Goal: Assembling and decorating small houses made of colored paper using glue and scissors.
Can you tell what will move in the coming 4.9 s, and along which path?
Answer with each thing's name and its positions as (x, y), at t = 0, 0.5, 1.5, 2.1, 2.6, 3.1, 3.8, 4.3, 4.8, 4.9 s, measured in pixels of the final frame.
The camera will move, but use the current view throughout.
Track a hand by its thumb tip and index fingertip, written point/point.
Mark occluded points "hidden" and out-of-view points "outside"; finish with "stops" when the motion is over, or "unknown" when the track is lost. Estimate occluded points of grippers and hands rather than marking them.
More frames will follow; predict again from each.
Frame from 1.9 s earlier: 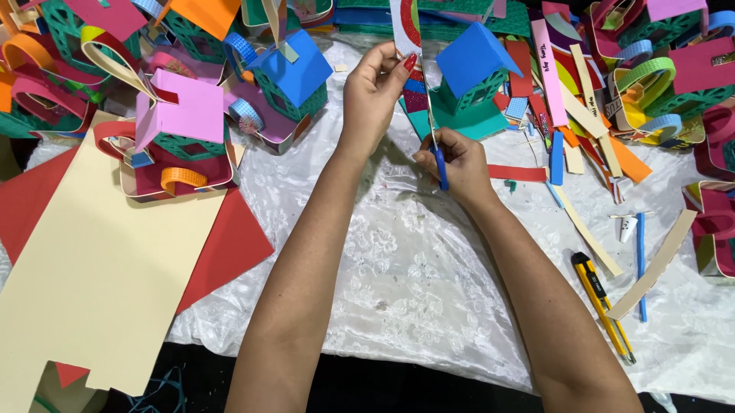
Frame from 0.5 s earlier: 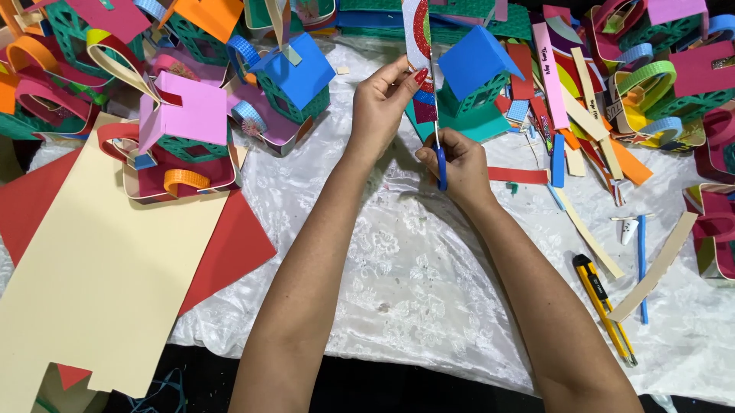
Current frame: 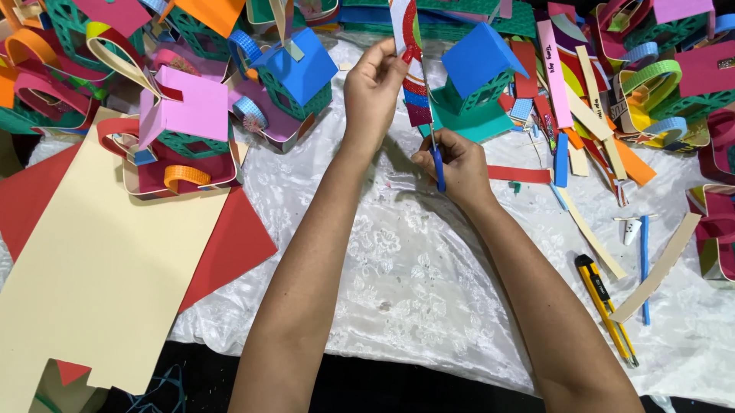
cream paper strip with colorful patterned side: (409, 55) (417, 56) (416, 59) (416, 61) (416, 62) (407, 64) (405, 63) (416, 67) (423, 71) (422, 72)
left hand: (406, 56)/(407, 38) (416, 62)/(416, 41) (408, 59)/(402, 39) (409, 62)/(413, 57) (407, 58)/(410, 71) (400, 57)/(398, 76) (400, 61)/(402, 78) (413, 76)/(411, 95) (419, 79)/(416, 102) (424, 80)/(419, 104)

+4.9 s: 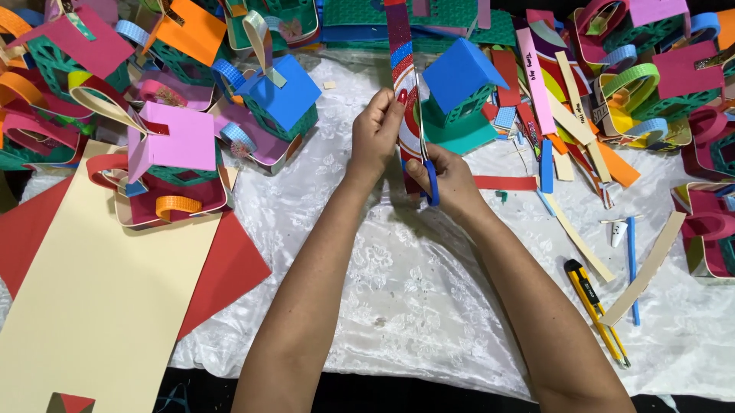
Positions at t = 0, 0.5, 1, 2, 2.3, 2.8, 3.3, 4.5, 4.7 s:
blue-handled scissors: (424, 156) (425, 155) (425, 155) (419, 158) (422, 156) (425, 153) (441, 137) (433, 147) (454, 133)
cream paper strip with colorful patterned side: (404, 89) (403, 91) (404, 91) (401, 88) (402, 91) (407, 92) (427, 102) (400, 114) (388, 100)
left hand: (406, 98)/(403, 121) (406, 99)/(404, 122) (406, 98)/(406, 120) (392, 89)/(402, 98) (394, 92)/(401, 105) (398, 95)/(403, 109) (420, 106)/(421, 120) (392, 86)/(389, 76) (377, 82)/(373, 77)
right hand: (391, 162)/(399, 170) (398, 157)/(410, 171) (395, 159)/(411, 174) (400, 163)/(403, 168) (404, 160)/(408, 170) (405, 157)/(421, 174) (418, 136)/(428, 157) (415, 178)/(421, 160) (427, 154)/(435, 143)

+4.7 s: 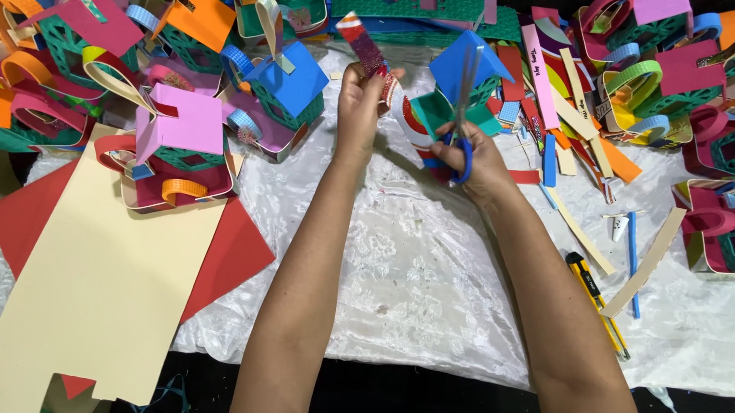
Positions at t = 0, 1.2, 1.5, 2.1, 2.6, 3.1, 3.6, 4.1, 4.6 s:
blue-handled scissors: (458, 126) (432, 146) (426, 150) (459, 120) (419, 156) stops
cream paper strip with colorful patterned side: (394, 92) (391, 53) (383, 51) (431, 61) (382, 40) stops
left hand: (384, 74)/(380, 68) (397, 71)/(388, 47) (383, 70)/(370, 41) (424, 95)/(424, 69) (380, 69)/(369, 41) (380, 69)/(368, 40) (375, 68)/(361, 40) (374, 68)/(359, 40) (375, 69)/(365, 41)
right hand: (432, 147)/(440, 136) (412, 153)/(419, 154) (410, 160)/(412, 161) (424, 139)/(437, 125) (405, 169)/(404, 163) (402, 167)/(407, 167) stops

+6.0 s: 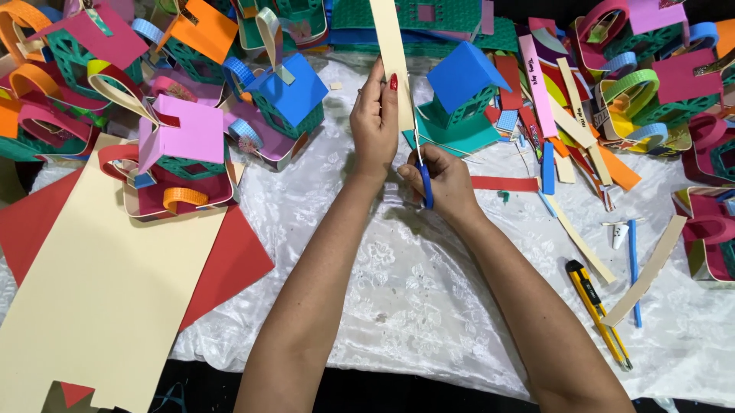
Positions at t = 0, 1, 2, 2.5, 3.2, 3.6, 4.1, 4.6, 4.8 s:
cream paper strip with colorful patterned side: (393, 53) (412, 61) (397, 75) (407, 81) (414, 86) stops
left hand: (392, 87)/(382, 59) (408, 98)/(401, 71) (391, 83)/(389, 60) (403, 82)/(402, 62) (409, 94)/(404, 69) (408, 94)/(403, 69) (404, 95)/(402, 75) stops
right hand: (398, 166)/(415, 175) (405, 159)/(419, 169) (401, 173)/(413, 156) (404, 167)/(412, 167) (407, 164)/(425, 173) (406, 163)/(414, 167) (408, 156)/(424, 167) (406, 157)/(434, 172) (408, 157)/(428, 172)

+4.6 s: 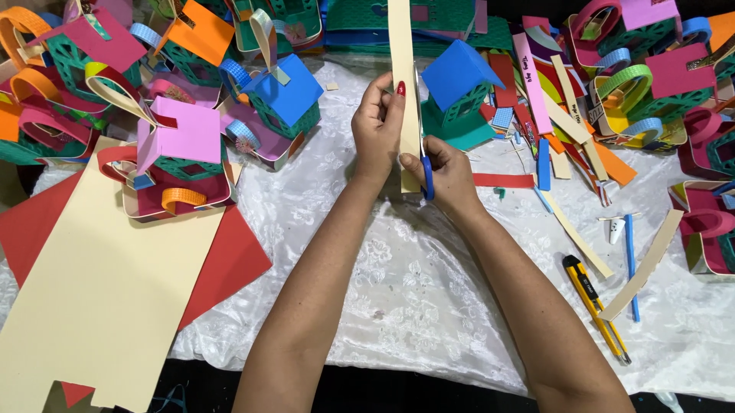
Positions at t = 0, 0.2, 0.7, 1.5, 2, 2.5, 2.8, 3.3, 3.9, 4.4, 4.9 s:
blue-handled scissors: (423, 150) (424, 151) (423, 151) (522, 117) (541, 117) (546, 123) stops
cream paper strip with colorful patterned side: (404, 88) (405, 89) (402, 89) (373, 100) (367, 107) (372, 120) (369, 111) (370, 112) (343, 112) stops
blue-roofed paper house on flat green base: (456, 101) (456, 101) (456, 101) (456, 101) (456, 101) (451, 106) (478, 105) (452, 88) (409, 77) stops
small blue paper scrap: hidden hidden hidden hidden hidden hidden hidden hidden (451, 125) (451, 125) (464, 114)
left hand: (400, 92)/(399, 77) (401, 94)/(398, 78) (399, 92)/(396, 77) (372, 95)/(371, 88) (369, 104)/(370, 86) (376, 115)/(376, 99) (371, 105)/(373, 90) (393, 105)/(382, 91) (358, 98)/(351, 91) (354, 97)/(343, 88) (356, 97)/(344, 89)
right hand: (401, 155)/(429, 169) (403, 155)/(424, 170) (401, 157)/(424, 171) (495, 118)/(503, 121) (527, 135)/(552, 128) (473, 135)/(485, 124) (485, 132)/(489, 120) (471, 114)/(479, 107) (452, 166)/(451, 159) (448, 136)/(463, 119) (460, 132)/(468, 125)

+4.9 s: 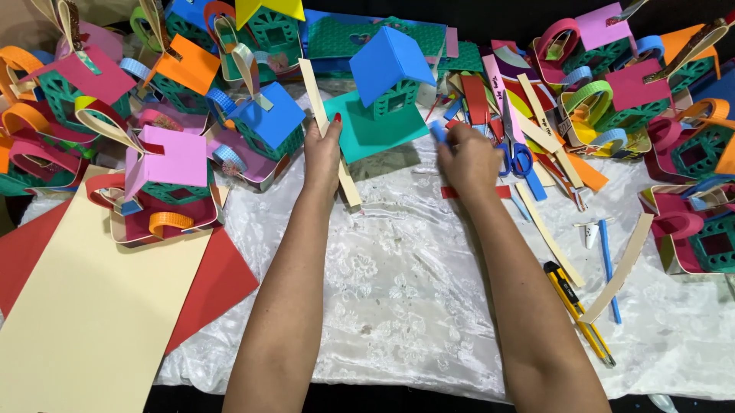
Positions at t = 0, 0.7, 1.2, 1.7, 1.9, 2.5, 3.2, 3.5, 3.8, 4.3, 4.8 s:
cream paper strip with colorful patterned side: (326, 132) (330, 132) (338, 140) (352, 168) (360, 173) (358, 169) (353, 175) (351, 162) (351, 154) (358, 161) (361, 187)
blue-roofed paper house on flat green base: (385, 95) (393, 99) (410, 124) (425, 147) (422, 147) (418, 146) (416, 146) stops
small blue paper scrap: (439, 131) (470, 130) (470, 130) (470, 130) (470, 130) (470, 130) (470, 130) hidden hidden hidden hidden
left hand: (339, 118)/(328, 111) (346, 121)/(335, 112) (348, 116)/(353, 128) (364, 151)/(370, 130) (367, 158)/(379, 142) (365, 161)/(376, 143) (361, 158)/(371, 139) (354, 154)/(366, 133) (358, 137)/(366, 119) (357, 153)/(363, 154) (366, 172)/(376, 158)
right hand: (439, 148)/(446, 141) (473, 135)/(481, 122) (439, 154)/(438, 134) (461, 151)/(453, 141) (458, 149)/(447, 137) (453, 151)/(444, 138) (447, 159)/(444, 137) (450, 159)/(448, 134) (448, 156)/(447, 136) (450, 158)/(446, 139) (413, 172)/(445, 121)

